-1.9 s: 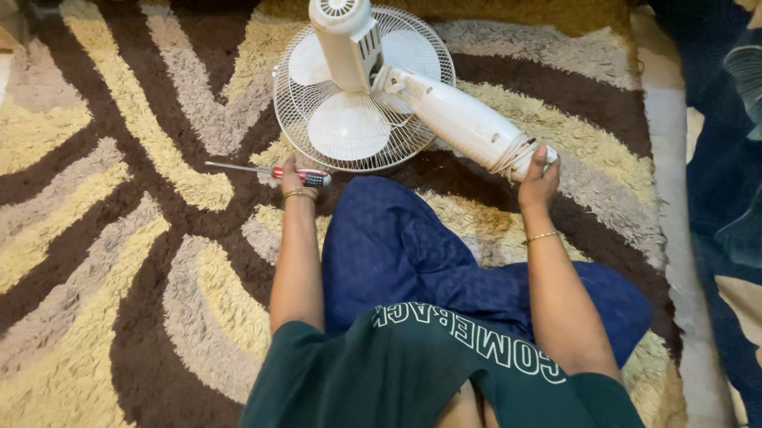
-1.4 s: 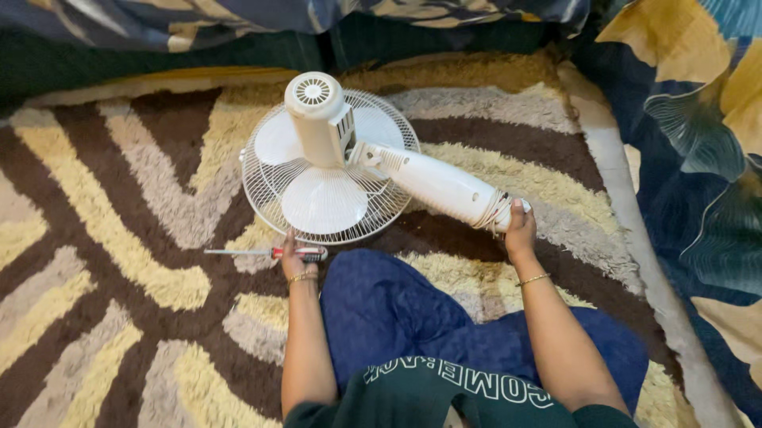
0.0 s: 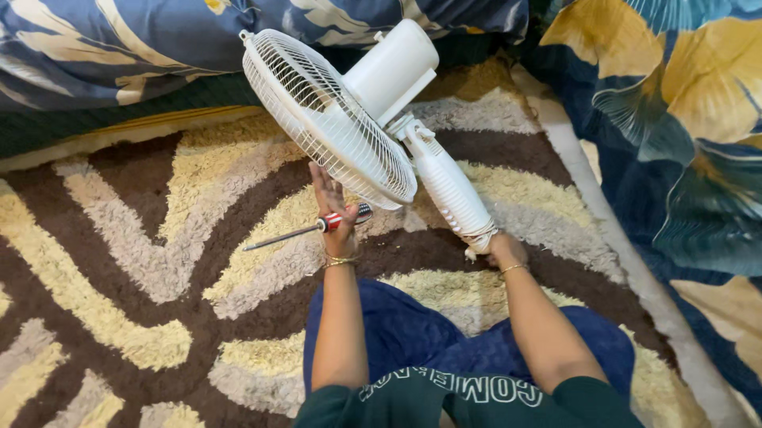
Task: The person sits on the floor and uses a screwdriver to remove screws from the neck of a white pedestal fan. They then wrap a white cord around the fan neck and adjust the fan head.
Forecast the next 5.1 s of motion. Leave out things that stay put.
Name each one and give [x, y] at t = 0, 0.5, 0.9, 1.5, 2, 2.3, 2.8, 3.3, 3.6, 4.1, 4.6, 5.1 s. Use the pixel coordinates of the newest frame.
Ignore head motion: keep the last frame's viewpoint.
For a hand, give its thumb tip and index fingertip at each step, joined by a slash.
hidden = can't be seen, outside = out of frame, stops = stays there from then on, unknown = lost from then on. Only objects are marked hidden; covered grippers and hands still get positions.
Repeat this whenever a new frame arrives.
white pedestal fan: [351, 119] [351, 124] [352, 129] [409, 121] [441, 127] [440, 123] [436, 118] [442, 114] [441, 122] [462, 145] [466, 146] [467, 153]
red-handled screwdriver: [321, 224] [339, 238] [321, 212] [360, 223] [362, 213] [382, 220] [379, 226] [384, 212] [414, 230] [425, 242] [341, 204] [368, 194]
left hand: [361, 209]/[312, 165] [377, 229]/[362, 227] [339, 200]/[337, 193] [388, 219]/[385, 181] [384, 205]/[380, 192] [395, 214]/[409, 217] [385, 210]/[388, 209] [386, 195]/[393, 196] [413, 216]/[423, 220] [436, 241]/[438, 232] [353, 203]/[348, 184] [376, 192]/[377, 175]
right hand: [489, 232]/[488, 246] [446, 228]/[478, 195] [452, 233]/[476, 193] [476, 258]/[495, 227] [472, 266]/[481, 249] [471, 226]/[495, 202] [458, 229]/[486, 205] [460, 234]/[492, 196] [499, 228]/[518, 187] [539, 224]/[551, 204] [581, 184]/[559, 169] [567, 177]/[552, 169]

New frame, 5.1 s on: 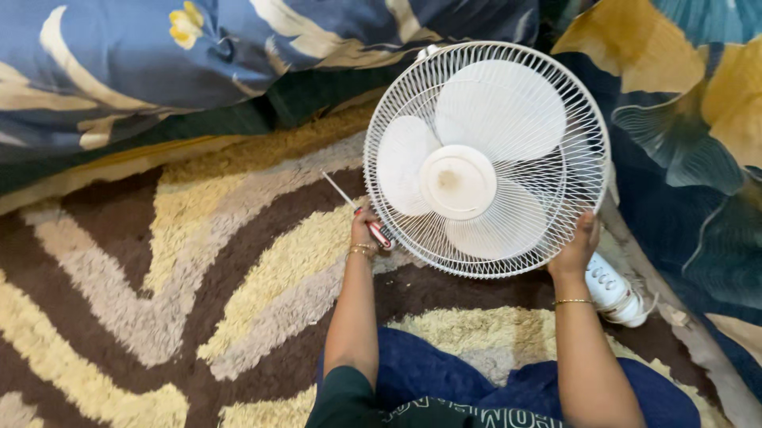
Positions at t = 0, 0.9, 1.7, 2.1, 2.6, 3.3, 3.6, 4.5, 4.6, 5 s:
white pedestal fan: [474, 176] [456, 204] [457, 230] [436, 263] [430, 267] [414, 239] [416, 233] [420, 233] [419, 230] [404, 221]
red-handled screwdriver: [363, 216] [329, 311] [335, 383] [271, 356] [338, 288] [364, 286] [367, 279] [355, 270] [354, 255] [339, 235]
left hand: [373, 216]/[373, 194] [349, 313]/[340, 277] [347, 378]/[347, 355] [313, 353]/[303, 322] [333, 277]/[365, 286] [369, 264]/[372, 226] [376, 262]/[382, 226] [352, 243]/[364, 231] [361, 240]/[372, 232] [344, 218]/[355, 219]
right hand: [593, 217]/[573, 200] [605, 202]/[577, 198] [581, 199]/[579, 189] [421, 263]/[461, 216] [393, 247]/[424, 196] [369, 237]/[373, 194] [380, 228]/[384, 183] [403, 211]/[435, 166] [410, 212]/[442, 168] [438, 217]/[466, 178]

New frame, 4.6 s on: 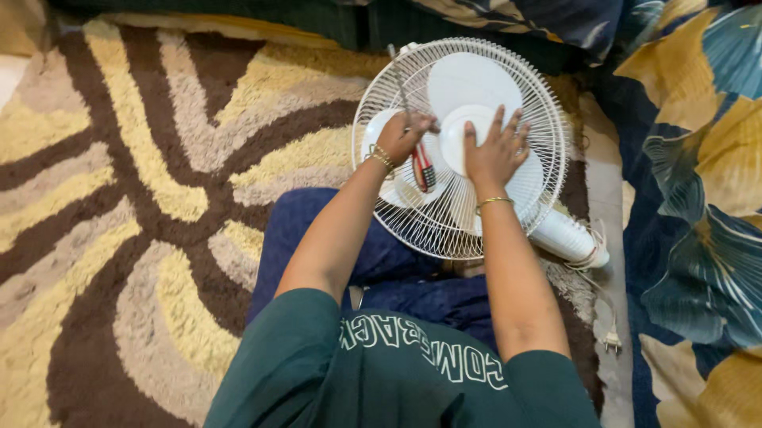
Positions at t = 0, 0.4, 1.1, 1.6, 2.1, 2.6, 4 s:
white pedestal fan: [467, 143] [458, 135] [455, 131] [458, 126] [453, 127] [448, 127] [447, 129]
red-handled screwdriver: [414, 137] [410, 120] [413, 114] [415, 106] [402, 140] [400, 155] [440, 135]
left hand: [426, 122]/[433, 130] [422, 104]/[425, 116] [421, 96]/[423, 109] [422, 92]/[425, 104] [412, 124]/[418, 125] [412, 142]/[406, 146] [402, 169]/[407, 138]
right hand: [467, 126]/[504, 108] [484, 144]/[517, 129] [490, 143]/[526, 131] [493, 137]/[528, 126] [489, 139]/[525, 117] [497, 159]/[522, 139] [442, 171]/[460, 153]

